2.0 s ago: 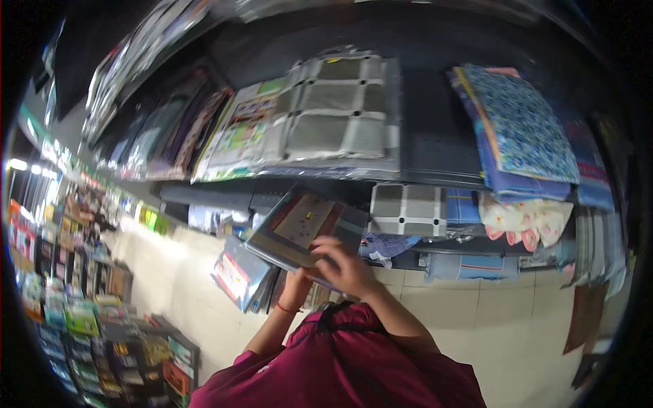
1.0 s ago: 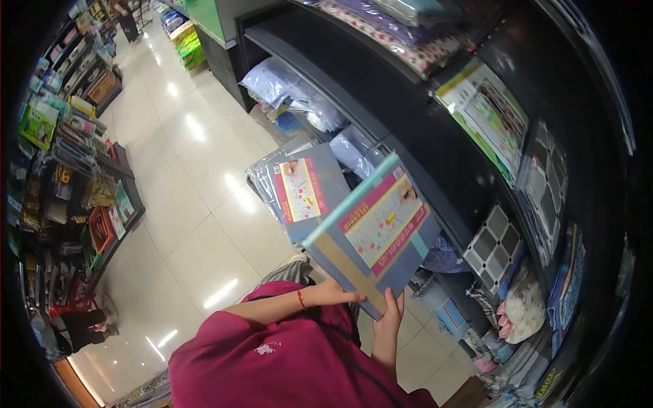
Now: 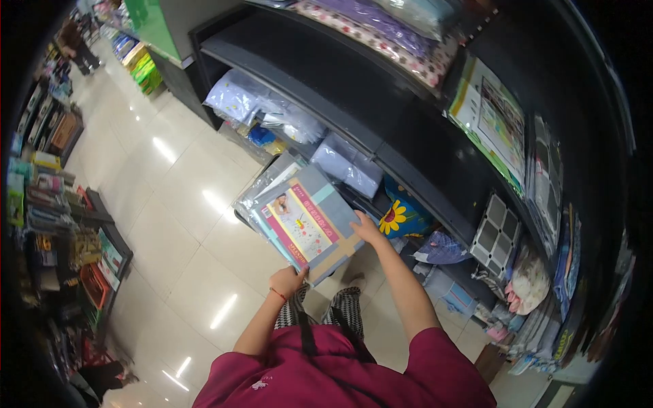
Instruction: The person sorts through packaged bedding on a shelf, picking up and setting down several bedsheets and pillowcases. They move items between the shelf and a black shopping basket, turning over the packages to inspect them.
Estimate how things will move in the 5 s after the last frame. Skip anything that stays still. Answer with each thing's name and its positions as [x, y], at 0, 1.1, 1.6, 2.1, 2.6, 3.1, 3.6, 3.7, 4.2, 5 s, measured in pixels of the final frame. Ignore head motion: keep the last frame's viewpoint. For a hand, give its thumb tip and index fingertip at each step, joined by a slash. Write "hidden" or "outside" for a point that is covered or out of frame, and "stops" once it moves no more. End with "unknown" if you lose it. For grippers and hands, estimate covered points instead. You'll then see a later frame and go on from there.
blue packaged sheet with tan and teal stripes: [309, 223] [301, 219] [302, 218] [286, 205] stops
grey checked packaged sheet: [496, 235] [496, 235] [496, 235] [496, 235] [492, 246] [506, 265] [485, 266] [466, 266] [378, 279] [351, 241]
left hand: [307, 269]/[293, 276] [310, 258]/[295, 237] [361, 275]/[381, 263] [452, 288]/[460, 290] [462, 299]/[468, 295] [490, 286]/[513, 273] [477, 272]/[472, 266] [459, 274]/[457, 266] [336, 278]/[344, 262] [300, 267]/[303, 234]
right hand: [352, 223]/[356, 210] [377, 237]/[378, 233] [394, 309]/[386, 310] [440, 313]/[433, 311] [495, 264]/[487, 260] [507, 289]/[502, 283] [509, 287]/[516, 277] [492, 290]/[493, 277] [439, 292]/[429, 283] [418, 291]/[404, 281]

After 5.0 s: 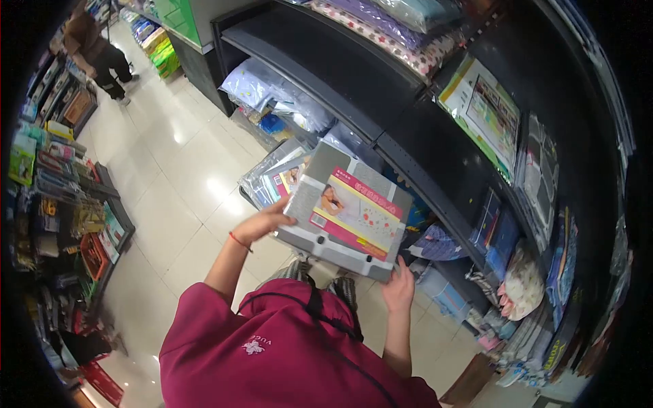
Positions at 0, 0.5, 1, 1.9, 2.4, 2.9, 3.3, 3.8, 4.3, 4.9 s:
grey checked packaged sheet: [345, 211] [322, 208] [316, 202] [308, 182] [315, 182] [319, 186] [319, 186] [319, 186] [319, 186] [305, 179]
left hand: [295, 223]/[300, 197] [282, 182]/[288, 168] [291, 188]/[291, 173] [306, 192]/[308, 175] [334, 216]/[339, 199] [403, 265]/[413, 250] [431, 287]/[441, 274] [421, 291]/[426, 277] [382, 273]/[380, 263] [261, 190]/[260, 174]
right hand: [407, 268]/[394, 259] [333, 259]/[340, 251] [337, 264]/[339, 262] [363, 282]/[360, 281] [371, 287]/[368, 286] [447, 287]/[444, 285] [495, 272]/[487, 270] [496, 263]/[490, 263] [439, 277]/[435, 278] [343, 224]/[336, 224]

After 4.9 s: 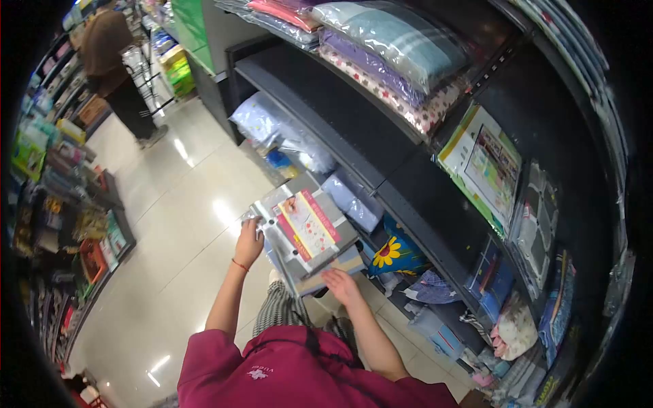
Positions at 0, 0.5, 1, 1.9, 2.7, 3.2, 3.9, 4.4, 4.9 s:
blue packaged sheet with tan and teal stripes: [342, 268] [342, 268] [342, 268] [314, 242] [323, 246] [418, 209] [422, 203] [419, 201] [425, 194]
grey checked packaged sheet: [304, 224] [305, 223] [372, 226] [424, 190] [425, 197] hidden hidden hidden hidden
left hand: [261, 233]/[261, 219] [269, 201]/[263, 192] [321, 173]/[321, 155] [307, 290]/[299, 280] [301, 256]/[285, 254] [378, 242]/[373, 230] [398, 197]/[390, 192] [393, 188]/[393, 176] [281, 221]/[277, 210]
right hand: [338, 270]/[331, 269] [322, 261]/[321, 264] [387, 264]/[379, 259] [418, 205]/[411, 207] [358, 262]/[357, 258] [442, 248]/[442, 239] [441, 232]/[440, 228] [433, 222]/[433, 238] [319, 277]/[325, 280]

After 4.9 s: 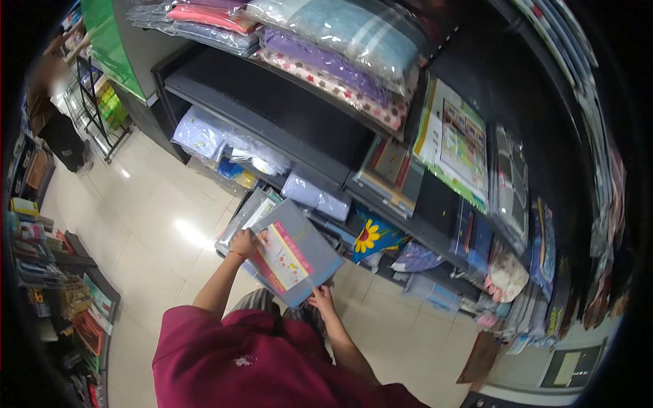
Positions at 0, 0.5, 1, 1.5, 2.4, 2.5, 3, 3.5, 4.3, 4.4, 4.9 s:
blue-grey packaged sheet with bright blue edge: [290, 252] [305, 261] [350, 255] [401, 207] [386, 193] [387, 191] [395, 181] [395, 181] [395, 181] hidden hidden
plain light grey packaged sheet with pink label: hidden hidden [272, 253] [272, 253] [272, 253] [272, 253] [280, 250] [286, 254] [347, 236] [368, 226] [389, 192]
left hand: [258, 242]/[250, 231] [261, 243]/[258, 240] [293, 210]/[290, 198] [363, 217]/[361, 205] [367, 178]/[350, 169] [371, 180]/[357, 167] [251, 250]/[245, 240] [251, 242]/[245, 242] [306, 220]/[314, 219] [335, 238]/[336, 232] [375, 180]/[364, 164]
right hand: [314, 286]/[319, 285] [335, 294]/[335, 285] [382, 299]/[379, 286] [417, 248]/[416, 245] [411, 204]/[411, 207] [414, 207]/[410, 211] [335, 293]/[331, 294] [318, 284]/[317, 284] [377, 296]/[372, 286] [391, 284]/[387, 275] [413, 214]/[426, 211]

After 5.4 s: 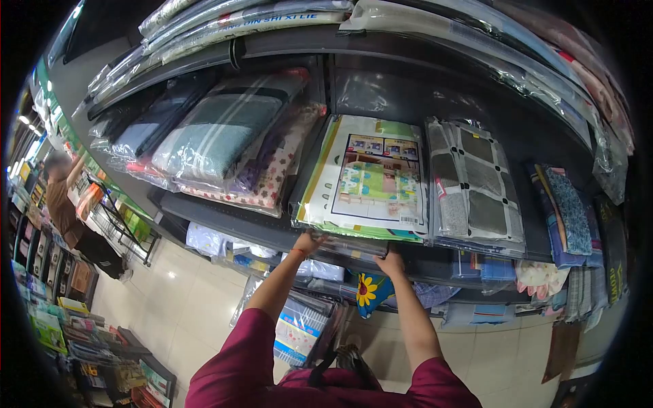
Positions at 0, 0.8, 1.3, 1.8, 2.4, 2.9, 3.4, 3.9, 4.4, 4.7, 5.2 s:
blue grid-patterned packaged sheet with blue label: [294, 328] [294, 328] [294, 328] [294, 328] [294, 328] [294, 328] [286, 326] [288, 327] [309, 315] [353, 259] [345, 239]
left hand: [325, 237]/[314, 231] [258, 335]/[250, 324] [252, 369]/[247, 364] [267, 375]/[261, 370] [261, 379]/[255, 374] [264, 375]/[261, 372] [243, 339]/[236, 332] [250, 324]/[245, 321] [229, 290]/[242, 288] [286, 313]/[297, 305] [321, 276]/[304, 257]
right hand: [376, 256]/[390, 244] [355, 349]/[354, 348] [342, 266]/[344, 261] [347, 258]/[349, 253] [371, 230]/[378, 218] [364, 237]/[382, 220] [312, 343]/[322, 338] [306, 344]/[313, 340] [334, 352]/[337, 339] [348, 291]/[352, 282] [378, 272]/[382, 268]

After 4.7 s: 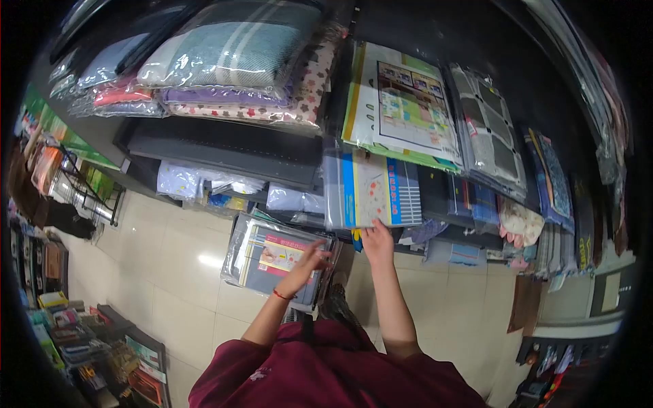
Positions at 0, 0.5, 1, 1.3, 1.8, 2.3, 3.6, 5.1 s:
blue grid-patterned packaged sheet with blue label: [372, 189] [360, 168] [364, 152] [361, 150] [360, 153] [360, 153] hidden hidden
dark slate packaged sheet with pink label: [279, 261] [279, 261] [279, 261] [279, 261] [276, 263] [283, 266] [361, 175] [377, 155]
left hand: [319, 253]/[323, 242] [346, 207]/[326, 186] [356, 192]/[336, 171] [354, 196]/[336, 175] [248, 279]/[237, 273] [246, 278]/[238, 280] [321, 277]/[318, 267] [245, 290]/[237, 284]
right hand: [378, 222]/[378, 212] [397, 202]/[396, 199] [388, 185]/[396, 172] [389, 182]/[396, 168] [332, 255]/[332, 250] [321, 282]/[322, 278] [385, 178]/[373, 181] [319, 285]/[319, 285]

